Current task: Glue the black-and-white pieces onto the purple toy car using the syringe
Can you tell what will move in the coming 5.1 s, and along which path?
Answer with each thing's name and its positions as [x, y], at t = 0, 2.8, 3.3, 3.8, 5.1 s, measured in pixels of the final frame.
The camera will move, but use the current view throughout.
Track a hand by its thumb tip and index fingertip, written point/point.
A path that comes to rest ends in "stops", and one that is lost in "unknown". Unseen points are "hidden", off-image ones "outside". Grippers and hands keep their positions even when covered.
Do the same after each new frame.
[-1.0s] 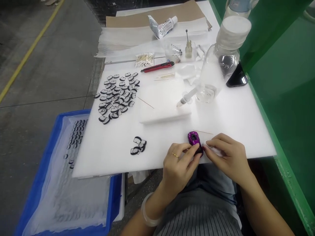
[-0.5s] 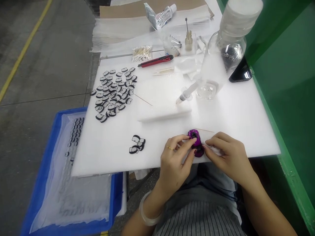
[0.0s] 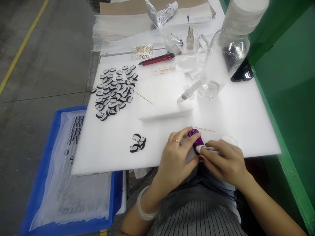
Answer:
purple toy car: hidden hidden [193, 142] [199, 149] [199, 150]
white wiping cloth: [209, 149] [241, 122] stops
left hand: [196, 152]/[200, 135] [206, 147]/[205, 139] [191, 149]/[196, 141] [188, 150]/[184, 161] [205, 159]/[203, 139]

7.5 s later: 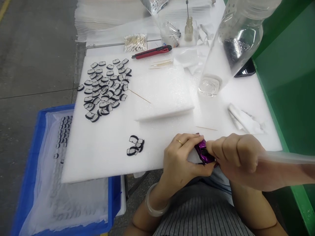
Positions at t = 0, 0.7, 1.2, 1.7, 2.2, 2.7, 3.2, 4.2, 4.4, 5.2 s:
purple toy car: [204, 151] [205, 150] [206, 152] [204, 152] [199, 142] stops
clear glue syringe: hidden [269, 163] [265, 173] [204, 83] [204, 88] stops
white wiping cloth: [245, 120] [245, 120] [245, 120] [245, 120] [245, 120] [267, 107] outside [256, 84] [266, 78] [212, 134]
clear plastic bottle with white cap: [234, 45] [234, 45] [234, 45] [234, 45] [234, 45] [234, 45] [234, 45] [283, 42] [254, 68] [226, 44]
black-and-white window piece: hidden hidden hidden hidden hidden hidden [136, 144] [174, 143] [175, 142] [188, 152]
left hand: [211, 159]/[205, 138] [215, 160]/[205, 138] [218, 160]/[206, 139] [213, 161]/[204, 142] [202, 150]/[202, 134] [127, 143]/[126, 135] [130, 141]/[132, 139] [174, 145]/[177, 141] [174, 144]/[176, 142] [184, 156]/[192, 148]

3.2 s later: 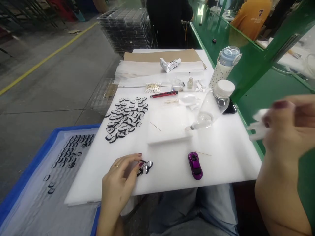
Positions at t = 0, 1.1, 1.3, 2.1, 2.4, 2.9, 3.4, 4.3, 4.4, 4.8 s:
white wiping cloth: [259, 125] [239, 120] [243, 118] [203, 158] [191, 174] [195, 174] [214, 168] [209, 170] stops
clear plastic bottle with white cap: [216, 105] [249, 96] [233, 111] [211, 102] stops
black-and-white window piece: [143, 165] [175, 166] [176, 165] [188, 172] [185, 171] [189, 171] [197, 171] stops
left hand: [139, 162]/[140, 161] [175, 168]/[177, 164] [175, 167]/[177, 165] [185, 174]/[191, 168] [186, 173]/[188, 167] [190, 174]/[191, 168] [193, 178]/[195, 171] [192, 170]/[196, 163] stops
right hand: [283, 101]/[276, 105] [249, 110]/[251, 110] [262, 104]/[257, 102] [203, 167]/[200, 170] [197, 178]/[190, 176] [200, 180]/[195, 178] [212, 168]/[208, 166] [204, 169]/[201, 168] [204, 169]/[201, 168] [203, 170]/[203, 174]

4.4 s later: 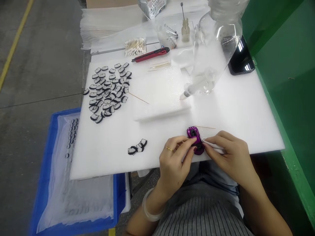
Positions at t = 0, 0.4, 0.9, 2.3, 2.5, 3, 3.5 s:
white wiping cloth: [212, 144] [211, 145] [209, 142] [217, 144] [214, 141] [252, 129] [258, 124]
black-and-white window piece: [197, 146] [198, 146] [197, 146] [197, 147] [202, 147] stops
left hand: [191, 145]/[196, 138] [191, 145]/[197, 139] [195, 151]/[198, 134] [195, 152]/[199, 135] [200, 152]/[196, 132] [200, 148]/[196, 134] [187, 142]/[187, 130]
right hand: [206, 144]/[203, 143] [205, 145]/[205, 148] [202, 140]/[210, 149] [213, 142]/[208, 143] [216, 145]/[209, 141] [243, 124]/[238, 117] [202, 143]/[201, 127]

